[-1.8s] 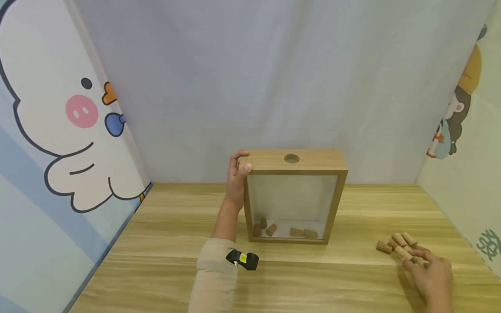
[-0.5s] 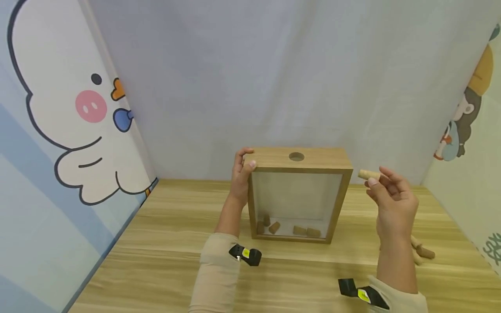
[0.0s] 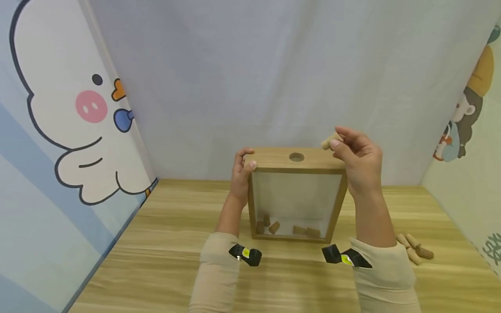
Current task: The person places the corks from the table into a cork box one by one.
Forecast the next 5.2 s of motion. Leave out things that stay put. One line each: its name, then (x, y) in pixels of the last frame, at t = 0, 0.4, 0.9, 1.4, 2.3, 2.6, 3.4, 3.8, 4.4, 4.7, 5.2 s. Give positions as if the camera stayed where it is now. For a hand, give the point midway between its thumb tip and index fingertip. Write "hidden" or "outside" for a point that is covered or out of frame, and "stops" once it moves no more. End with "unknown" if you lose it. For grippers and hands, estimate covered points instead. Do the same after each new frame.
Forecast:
pale cork: (330, 141) (303, 142) (299, 149) (290, 222) stops
brown cork: (425, 253) (425, 253) (425, 253) (425, 253) (425, 253) (425, 253) (425, 253) (430, 250) (426, 244) (406, 234) (376, 208)
right hand: (326, 137) (295, 139) (292, 145) (323, 161) (374, 214) (380, 223) (410, 233) (417, 242) (411, 236) (391, 229) (364, 207)

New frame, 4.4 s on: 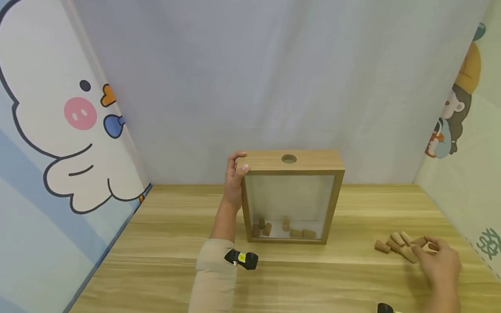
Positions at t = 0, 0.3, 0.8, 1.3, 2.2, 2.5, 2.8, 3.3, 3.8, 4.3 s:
brown cork: (420, 243) (400, 234) (369, 209) (351, 178) (298, 148) (289, 150) (286, 221) stops
right hand: (406, 234) (386, 227) (358, 207) (343, 178) (293, 149) (285, 148) (288, 150) (309, 177) (329, 199) (354, 213)

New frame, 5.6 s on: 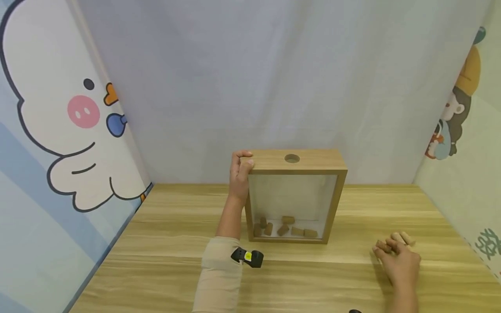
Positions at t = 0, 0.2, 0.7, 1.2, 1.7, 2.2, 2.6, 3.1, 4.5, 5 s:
brown cork: (384, 246) (383, 247) (383, 247) (361, 231) (356, 204) (352, 167) (332, 142) (300, 147) hidden hidden
right hand: (371, 238) (370, 239) (370, 240) (352, 225) (347, 201) (342, 170) (324, 146) (295, 145) (345, 185) (364, 207)

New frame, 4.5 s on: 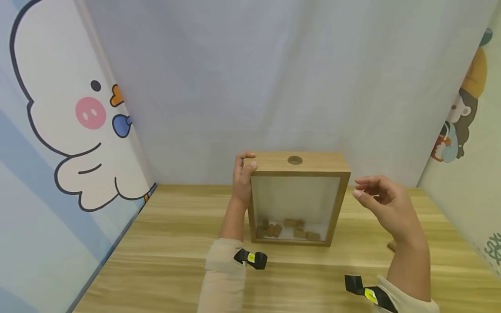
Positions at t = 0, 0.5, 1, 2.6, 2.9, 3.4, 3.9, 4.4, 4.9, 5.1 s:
pale cork: hidden hidden hidden hidden (398, 240) (386, 200) (367, 163) (321, 137) (298, 146) (295, 154)
right hand: (347, 187) (367, 209) (385, 232) unknown

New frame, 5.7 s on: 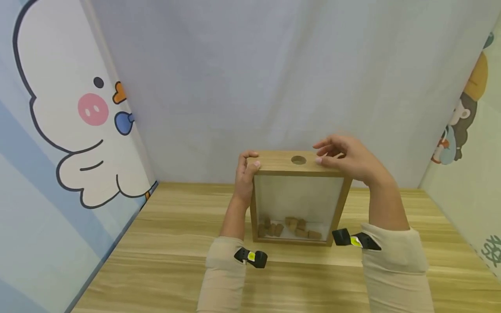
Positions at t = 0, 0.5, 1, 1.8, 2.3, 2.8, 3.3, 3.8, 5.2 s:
brown cork: (394, 246) (394, 246) (394, 246) (394, 246) (397, 246) (396, 245) (379, 234) (378, 205) (312, 142)
right hand: (309, 155) (354, 184) (373, 213) (396, 237) (392, 244) (389, 244) (369, 229) (367, 201) (302, 142)

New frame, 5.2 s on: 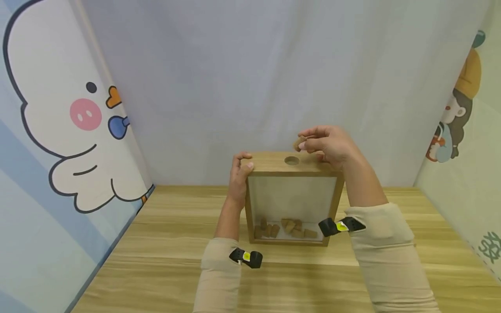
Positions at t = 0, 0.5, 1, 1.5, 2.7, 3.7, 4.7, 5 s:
brown cork: (300, 143) (292, 156) hidden hidden hidden hidden hidden hidden
pale cork: (396, 241) (396, 241) (396, 241) (396, 241) (396, 241) (396, 241) (391, 240) (384, 229)
right hand: (294, 143) (288, 153) (294, 155) (334, 190) (388, 232) (386, 239) (380, 238) (375, 225)

